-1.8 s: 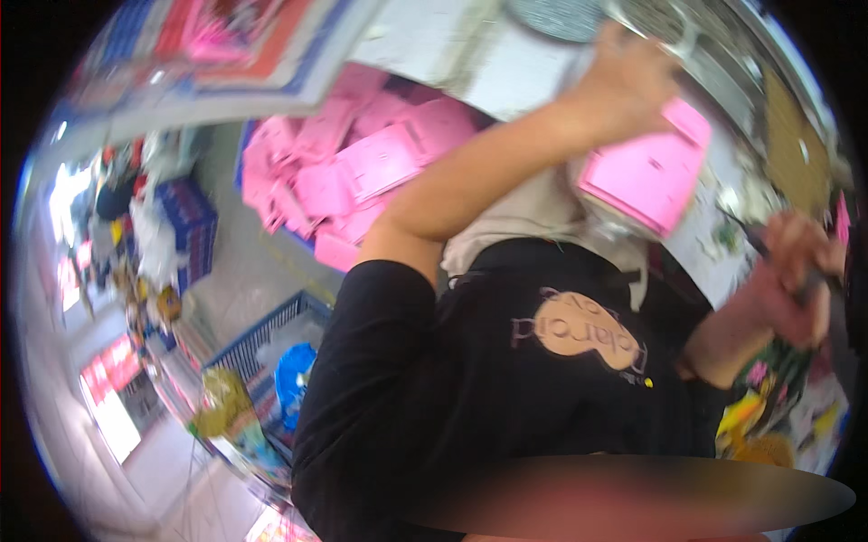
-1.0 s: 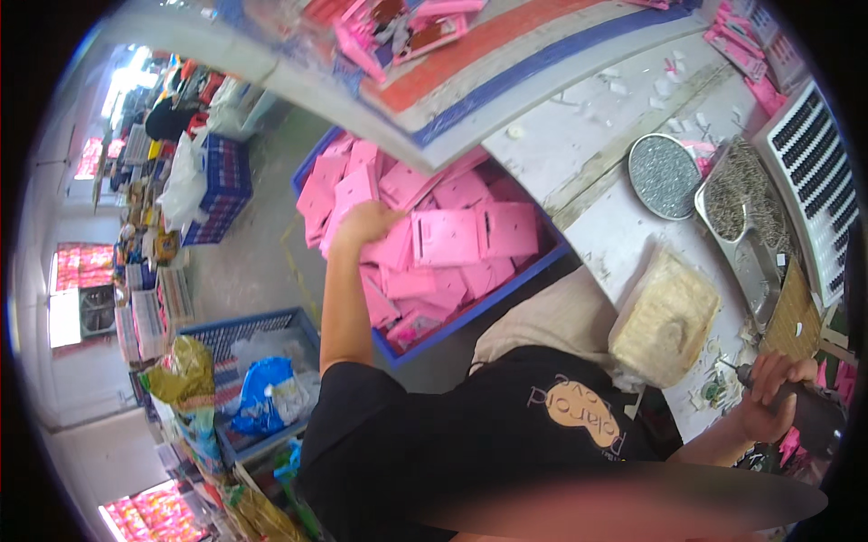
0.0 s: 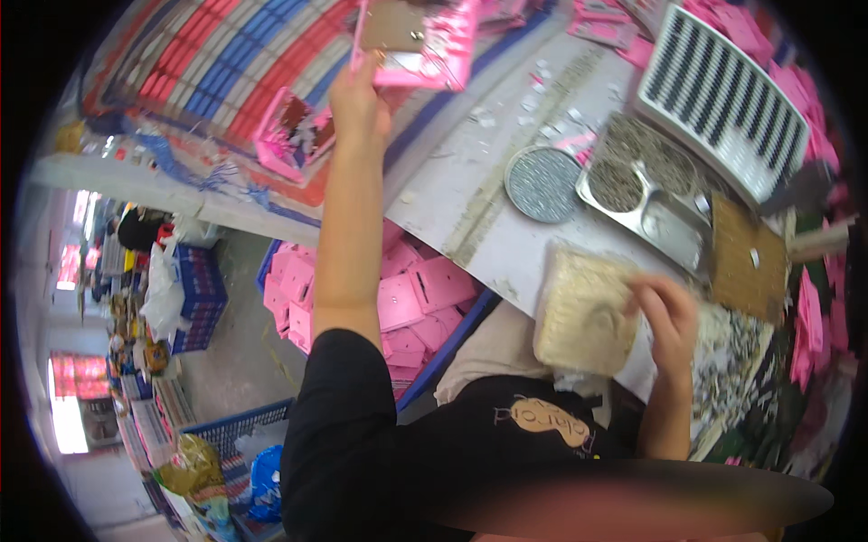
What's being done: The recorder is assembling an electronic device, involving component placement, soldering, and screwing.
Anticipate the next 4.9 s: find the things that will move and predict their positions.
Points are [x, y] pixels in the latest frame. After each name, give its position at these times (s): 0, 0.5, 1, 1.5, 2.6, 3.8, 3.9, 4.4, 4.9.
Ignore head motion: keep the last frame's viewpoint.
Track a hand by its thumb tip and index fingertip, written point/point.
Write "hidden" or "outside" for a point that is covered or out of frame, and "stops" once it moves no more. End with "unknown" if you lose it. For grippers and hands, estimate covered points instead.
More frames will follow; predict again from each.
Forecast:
open pink housing with circuit board: [415, 38] [599, 298] [590, 316] stops
left hand: [369, 57]/[373, 50] [569, 329]/[566, 263] [564, 345]/[567, 302] [602, 309]/[600, 304] [583, 305]/[588, 296] [598, 311]/[595, 306] [598, 313]/[593, 308] [599, 309]/[599, 305] [573, 306]/[577, 301]
right hand: [645, 295]/[633, 278] [634, 304]/[634, 284] [618, 323]/[637, 335] [621, 314]/[623, 302] [608, 313]/[607, 305] [613, 315]/[609, 299] [613, 315]/[610, 300] [617, 312]/[618, 303] [610, 304]/[611, 300]

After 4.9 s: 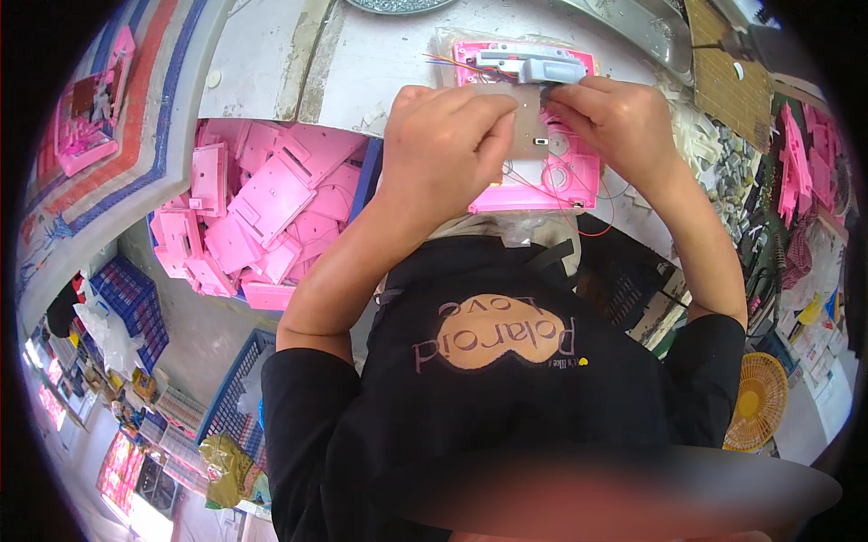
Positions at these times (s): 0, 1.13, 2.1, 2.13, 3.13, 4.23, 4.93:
left hand: [504, 120]/[509, 110] [538, 135]/[548, 111] [521, 134]/[520, 129] [523, 133]/[520, 129] [528, 174]/[540, 156] [431, 214]/[425, 211] [463, 213]/[467, 197]
right hand: [561, 108]/[560, 102] [598, 115]/[577, 95] [562, 121]/[552, 105] [563, 121]/[553, 105] [628, 154]/[631, 117] [507, 202]/[492, 172] [602, 147]/[608, 128]

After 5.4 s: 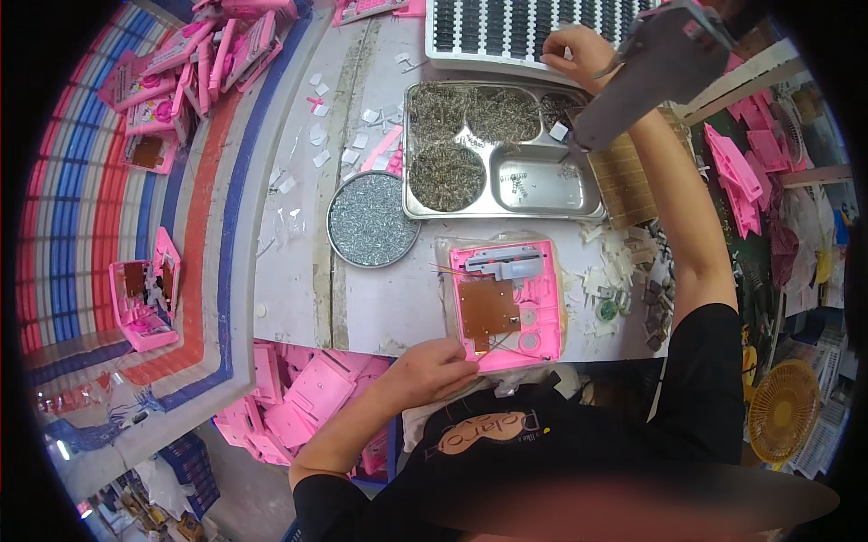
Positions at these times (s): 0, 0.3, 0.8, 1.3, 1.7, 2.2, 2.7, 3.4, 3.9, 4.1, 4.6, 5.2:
white plastic latch: hidden hidden hidden hidden hidden hidden hidden hidden hidden hidden [615, 264] [589, 176]
left hand: [471, 378]/[476, 368] [472, 375]/[475, 366] [465, 370]/[470, 361] [468, 368]/[473, 359] [469, 368]/[474, 359] [471, 369]/[473, 359] [475, 370]/[477, 361] [529, 347]/[534, 337] [525, 216]/[519, 203] [502, 160]/[488, 161] [545, 164]/[532, 158] [554, 186]/[550, 174]
right hand: [545, 57]/[551, 53] [542, 57]/[548, 52] [690, 115]/[690, 103] [541, 332]/[536, 324] [542, 338]/[536, 322] [541, 333]/[538, 322] [533, 311]/[536, 307] [639, 258]/[641, 243] [583, 280]/[591, 256] [596, 276]/[603, 258] [611, 278]/[623, 257] [586, 201]/[580, 183]

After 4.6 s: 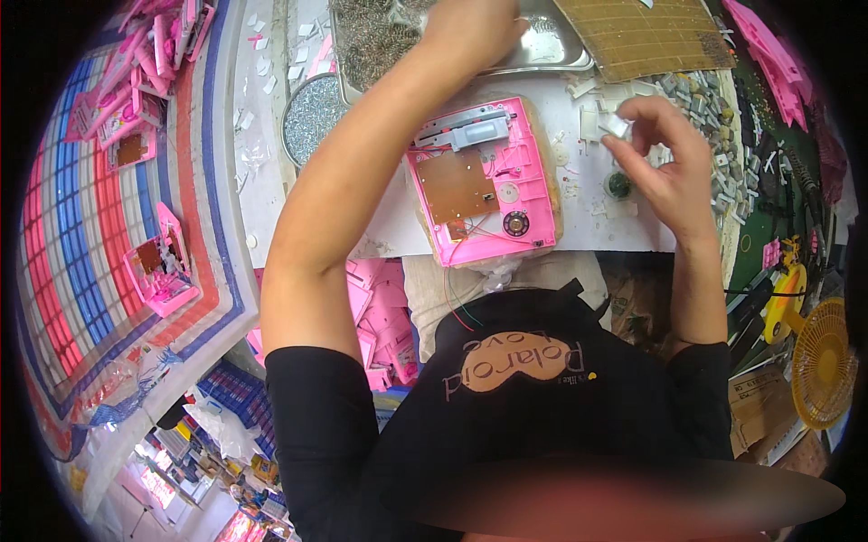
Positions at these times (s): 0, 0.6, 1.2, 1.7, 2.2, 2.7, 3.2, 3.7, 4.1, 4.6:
white plastic latch: [613, 125] [554, 21] hidden hidden [546, 212] [575, 266] [611, 253] [590, 261] [564, 192] [523, 191]
small metal spring: hidden [519, 37] [506, 49] [523, 125] [536, 221] [563, 275] [600, 233] [554, 265] [535, 194] [504, 194]
left hand: [511, 24]/[497, 21] [510, 39]/[506, 28] [501, 21]/[488, 51] [468, 62]/[469, 63] [519, 220]/[542, 208] [549, 272]/[567, 267] [517, 151]/[501, 153] [526, 168]/[511, 170] [499, 172]/[492, 166] [493, 179]/[486, 173]
right hand: [610, 143]/[622, 114] [556, 48]/[548, 32] [515, 53]/[520, 42] [561, 38]/[549, 10] [538, 179]/[527, 162] [589, 268]/[567, 240] [597, 280]/[602, 230] [587, 279]/[583, 246] [576, 203]/[580, 178] [542, 195]/[533, 173]

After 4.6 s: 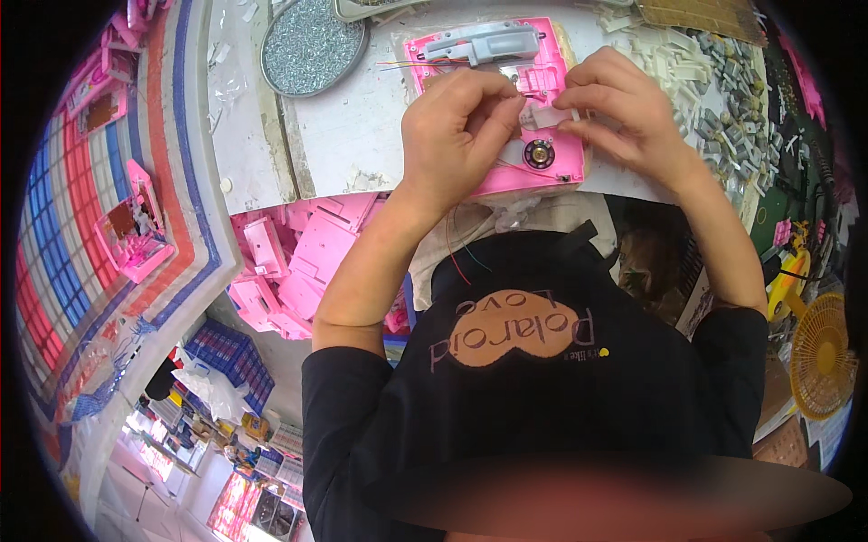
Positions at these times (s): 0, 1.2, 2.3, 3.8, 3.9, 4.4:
small silver motor: hidden [703, 98] [742, 159] [656, 132] [655, 130] [586, 147]
left hand: [514, 102]/[507, 93] [612, 111]/[598, 92] outside [630, 125]/[637, 111] [610, 142]/[622, 124] [567, 174]/[560, 122]
right hand: [570, 126]/[563, 99] [703, 105]/[710, 89] [730, 174]/[748, 139] [664, 154]/[651, 110] [656, 157]/[645, 108] [593, 173]/[567, 118]

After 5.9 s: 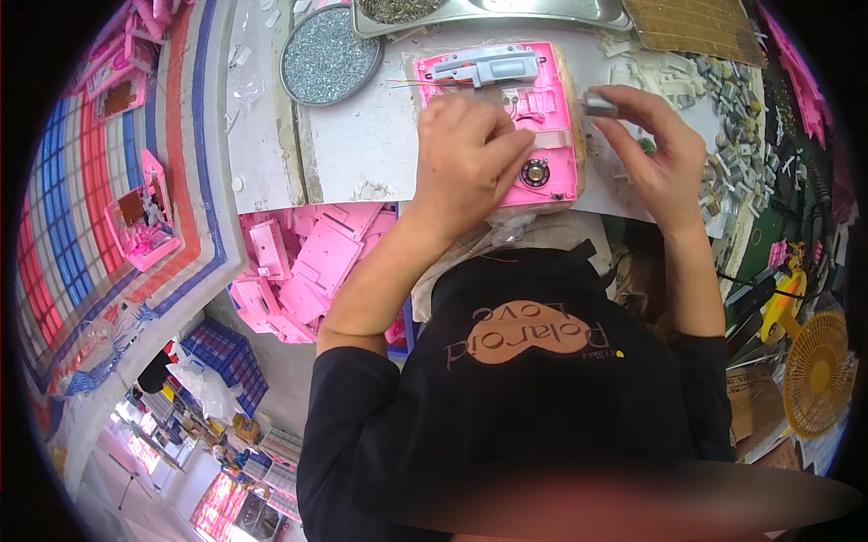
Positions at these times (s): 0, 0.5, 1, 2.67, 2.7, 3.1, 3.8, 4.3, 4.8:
small silver motor: [599, 104] [546, 101] [532, 103] [539, 104] [540, 104] [540, 110] [547, 102] stops
black soldering iron: hidden hidden hidden hidden hidden hidden hidden [694, 188] [652, 161]
left hand: [525, 147]/[525, 137] [448, 107]/[440, 91] [478, 149]/[481, 137] [510, 111]/[517, 88] [516, 108]/[524, 85] [524, 102]/[520, 93] [528, 106]/[528, 97] [530, 115]/[531, 106] [529, 114]/[530, 106]
right hand: [597, 129]/[599, 98] [558, 114]/[554, 86] [540, 104]/[522, 78] [546, 101]/[549, 87] [549, 102]/[554, 88] [543, 108]/[550, 96] [826, 240]/[824, 234] [694, 211]/[705, 187] [634, 187]/[647, 161]

